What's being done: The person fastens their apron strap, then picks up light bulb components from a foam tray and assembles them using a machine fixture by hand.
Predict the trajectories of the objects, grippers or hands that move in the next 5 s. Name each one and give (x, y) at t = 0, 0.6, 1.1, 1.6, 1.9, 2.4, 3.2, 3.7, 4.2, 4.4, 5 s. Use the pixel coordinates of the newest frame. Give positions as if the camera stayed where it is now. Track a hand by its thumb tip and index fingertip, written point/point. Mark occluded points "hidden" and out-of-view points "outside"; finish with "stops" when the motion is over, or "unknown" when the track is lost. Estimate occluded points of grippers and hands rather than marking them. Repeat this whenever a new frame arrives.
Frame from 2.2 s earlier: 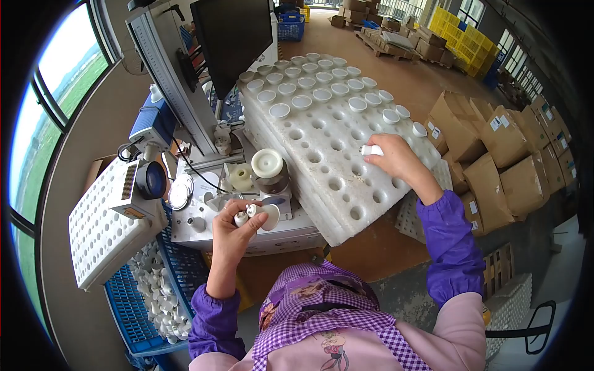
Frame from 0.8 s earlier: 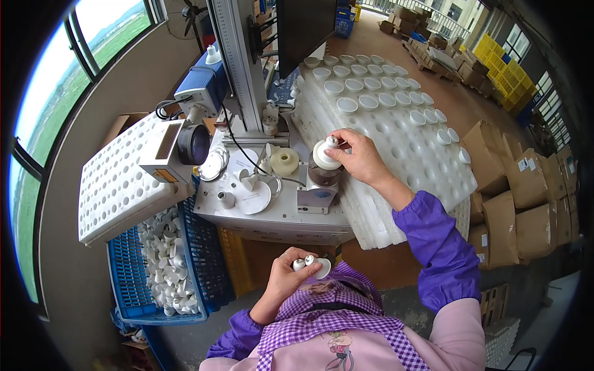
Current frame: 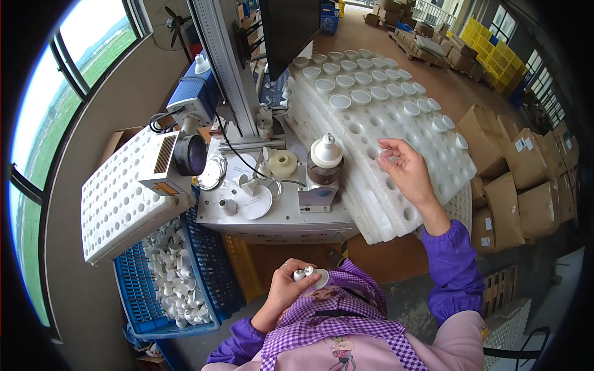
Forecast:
bunch of white light bulbs: (311, 276) (317, 268) (274, 265) (164, 279) hidden hidden hidden hidden hidden hidden hidden
white light bulb: (327, 148) (327, 148) (327, 148) (327, 148) (327, 148) (327, 148) (325, 146) (302, 215) (309, 232) (314, 237) (309, 254)
white light bulb: (439, 124) (440, 125) (443, 118) (424, 137) (403, 151) (400, 158) (395, 153) (326, 147) stops
left hand: (318, 276)/(313, 270) (324, 268)/(319, 263) (276, 262)/(271, 258) (168, 270)/(154, 268) (287, 230)/(282, 228) (361, 249)/(360, 244) (334, 147)/(321, 130) (306, 212)/(300, 204) (311, 228)/(306, 221) (316, 235)/(311, 228) (311, 250)/(308, 245)
right hand: (378, 160)/(381, 142) (452, 135)/(446, 118) (452, 121)/(440, 109) (420, 131)/(415, 125) (401, 151)/(398, 142) (402, 159)/(399, 144) (395, 156)/(394, 144) (325, 148)/(328, 140) (321, 147)/(331, 140) (322, 151)/(330, 139) (458, 136)/(464, 127)

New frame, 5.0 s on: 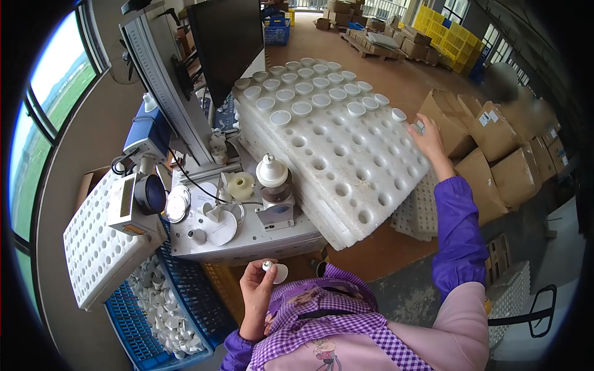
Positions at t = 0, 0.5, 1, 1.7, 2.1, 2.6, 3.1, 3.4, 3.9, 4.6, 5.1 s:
white light bulb: (275, 271) (289, 272) (304, 267) (288, 259) (256, 197) (239, 187) (251, 254) (256, 260) (270, 276) (286, 276) (293, 284)
white light bulb: (271, 168) (271, 168) (271, 168) (271, 168) (271, 168) (257, 180) (269, 243) (275, 251) (290, 269) (306, 273) (309, 273)
white light bulb: (419, 127) (418, 121) (385, 149) (373, 154) (372, 156) (302, 157) (269, 168) stops
white light bulb: (356, 109) (356, 109) (356, 109) (356, 109) (356, 109) (356, 109) (356, 109) (356, 109) (356, 109) (354, 103) (354, 121)
left hand: (274, 267)/(271, 263) (288, 268)/(285, 264) (306, 263)/(303, 259) (297, 249)/(291, 248) (273, 191)/(259, 178) (258, 181)/(247, 171) (266, 245)/(260, 238) (271, 251)/(266, 245) (287, 270)/(283, 262) (303, 272)/(302, 267) (287, 267)/(302, 255)
right hand: (410, 127)/(416, 115) (412, 125)/(416, 115) (378, 154)/(381, 143) (371, 154)/(373, 145) (372, 160)/(371, 148) (304, 159)/(304, 146) (266, 170)/(269, 157) (265, 170)/(273, 160) (269, 171)/(275, 157) (358, 115)/(345, 111) (350, 128)/(349, 115)

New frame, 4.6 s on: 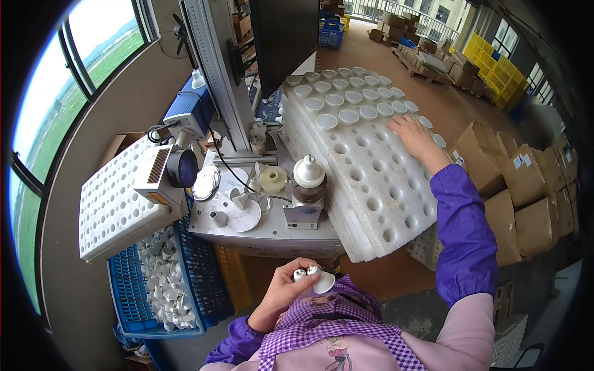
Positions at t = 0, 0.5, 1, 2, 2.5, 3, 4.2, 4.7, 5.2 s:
white light bulb: (300, 276) (305, 285) (282, 249) (255, 198) (147, 277) hidden hidden hidden hidden
white light bulb: (320, 278) (323, 278) (299, 241) (266, 213) (155, 280) hidden hidden hidden hidden
white light bulb: (309, 169) (309, 169) (309, 169) (276, 190) (155, 271) hidden hidden hidden hidden
white light bulb: (399, 122) (397, 140) (385, 161) (379, 161) (308, 169) stops
white light bulb: (439, 141) (439, 141) (439, 141) (439, 141) (439, 141) (439, 141) (442, 130) (410, 158) (391, 160)
left hand: (318, 276)/(319, 271) (304, 268)/(321, 260) (296, 235)/(298, 232) (271, 194)/(266, 179) (151, 272)/(144, 268) (168, 271)/(161, 266) (304, 280)/(303, 274) (318, 278)/(319, 271) (325, 278)/(326, 272)
right hand: (402, 134)/(390, 128) (392, 146)/(393, 133) (381, 162)/(382, 153) (375, 163)/(377, 152) (306, 169)/(305, 159) (305, 170)/(307, 158) (439, 138)/(444, 129) (412, 164)/(408, 152) (390, 163)/(389, 151)

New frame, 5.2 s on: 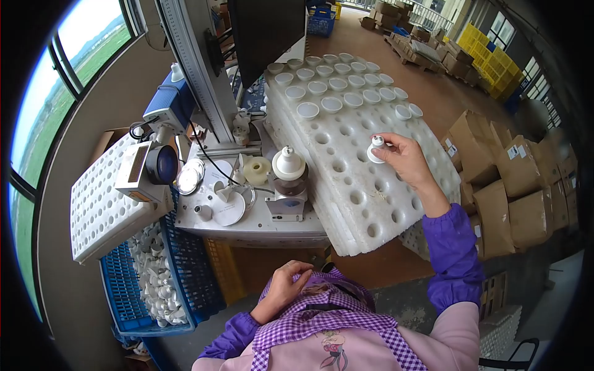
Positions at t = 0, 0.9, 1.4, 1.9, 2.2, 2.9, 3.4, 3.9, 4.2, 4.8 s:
white light bulb: (289, 160) (288, 156) (271, 223) (276, 231) (274, 238) (295, 256) (299, 252) (303, 247) (289, 229) (239, 178)
white light bulb: (377, 150) (358, 153) (286, 161) (287, 160) (288, 161) (288, 161) (288, 161) (288, 161) (288, 161) (256, 170)
white light bulb: (403, 112) (403, 112) (403, 112) (403, 112) (403, 112) (403, 112) (373, 126) (367, 136) (367, 136) (299, 150)
left hand: (309, 273)/(310, 267) (293, 158)/(283, 145) (268, 219)/(267, 211) (273, 228)/(273, 220) (274, 234)/(275, 228) (292, 252)/(293, 247) unknown
right hand: (375, 153)/(374, 140) (355, 153)/(357, 143) (283, 162)/(289, 149) (283, 162)/(291, 152) (334, 136)/(337, 118) (407, 112)/(402, 104) (371, 128)/(372, 117) (365, 137)/(368, 130) (366, 138)/(368, 129) (300, 151)/(303, 140)

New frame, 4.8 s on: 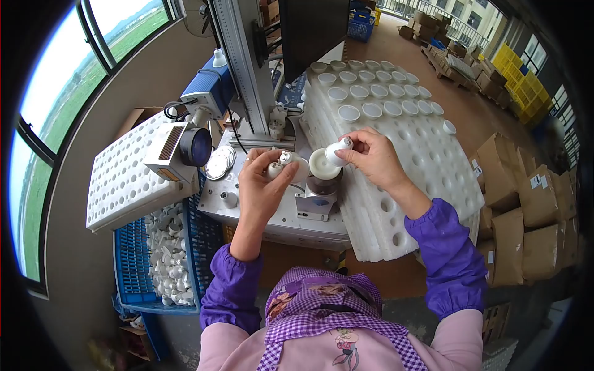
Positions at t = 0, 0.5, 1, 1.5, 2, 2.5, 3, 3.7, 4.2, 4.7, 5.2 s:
white light bulb: (275, 171) (259, 219) (265, 232) (289, 253) (293, 257) (291, 254) (312, 178) (211, 195) (160, 250) hidden hidden
white light bulb: (294, 165) (279, 215) (283, 231) (309, 255) (307, 250) (305, 244) (314, 163) (226, 206) (168, 256) hidden hidden
white light bulb: (339, 151) (323, 159) (326, 160) (326, 160) (326, 160) (326, 160) (326, 160) (238, 182) (171, 244) hidden hidden
white light bulb: (449, 127) (449, 127) (449, 127) (447, 125) (424, 134) (414, 148) (414, 149) (324, 160) stops
left hand: (297, 166)/(288, 156) (278, 214)/(273, 207) (285, 230)/(281, 223) (309, 254)/(306, 246) (304, 241)/(309, 239) (294, 227)/(304, 228) (325, 160)/(319, 140) (227, 187)/(221, 177) (167, 243)/(161, 241) (168, 259)/(163, 257) (168, 262)/(161, 259)
right hand: (340, 152)/(343, 142) (321, 162)/(328, 151) (350, 158)/(355, 146) (443, 126)/(451, 116) (428, 142)/(428, 128) (410, 153)/(411, 142) (409, 153)/(410, 143) (323, 158)/(331, 149) (323, 158)/(333, 152) (322, 159)/(333, 154) (325, 161)/(335, 149)

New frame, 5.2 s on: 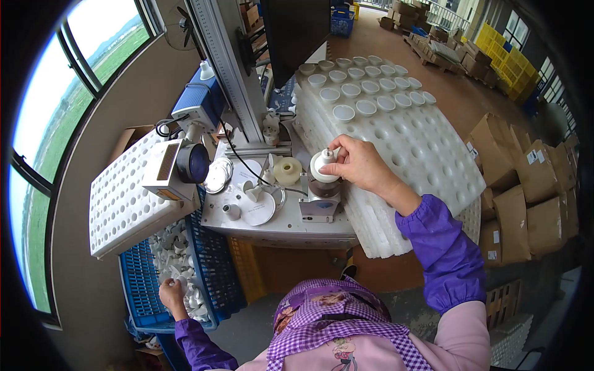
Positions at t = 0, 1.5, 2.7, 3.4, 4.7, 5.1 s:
white light bulb: (325, 162) (326, 163) (313, 163) (308, 232) (332, 257) (336, 254)
white light bulb: (344, 112) (375, 134) (349, 147) (325, 163) stops
white light bulb: (367, 107) (367, 107) (367, 107) (367, 107) (379, 111) (379, 125)
left hand: (178, 281)/(171, 279) (313, 256)/(315, 249) (316, 162)/(307, 152) (302, 225)/(305, 221) (328, 247)/(332, 244) (334, 244)/(338, 236)
right hand: (326, 164)/(335, 151) (371, 135)/(375, 123) (350, 149)/(349, 137) (325, 165)/(324, 151) (387, 120)/(377, 107) (375, 126)/(378, 117)

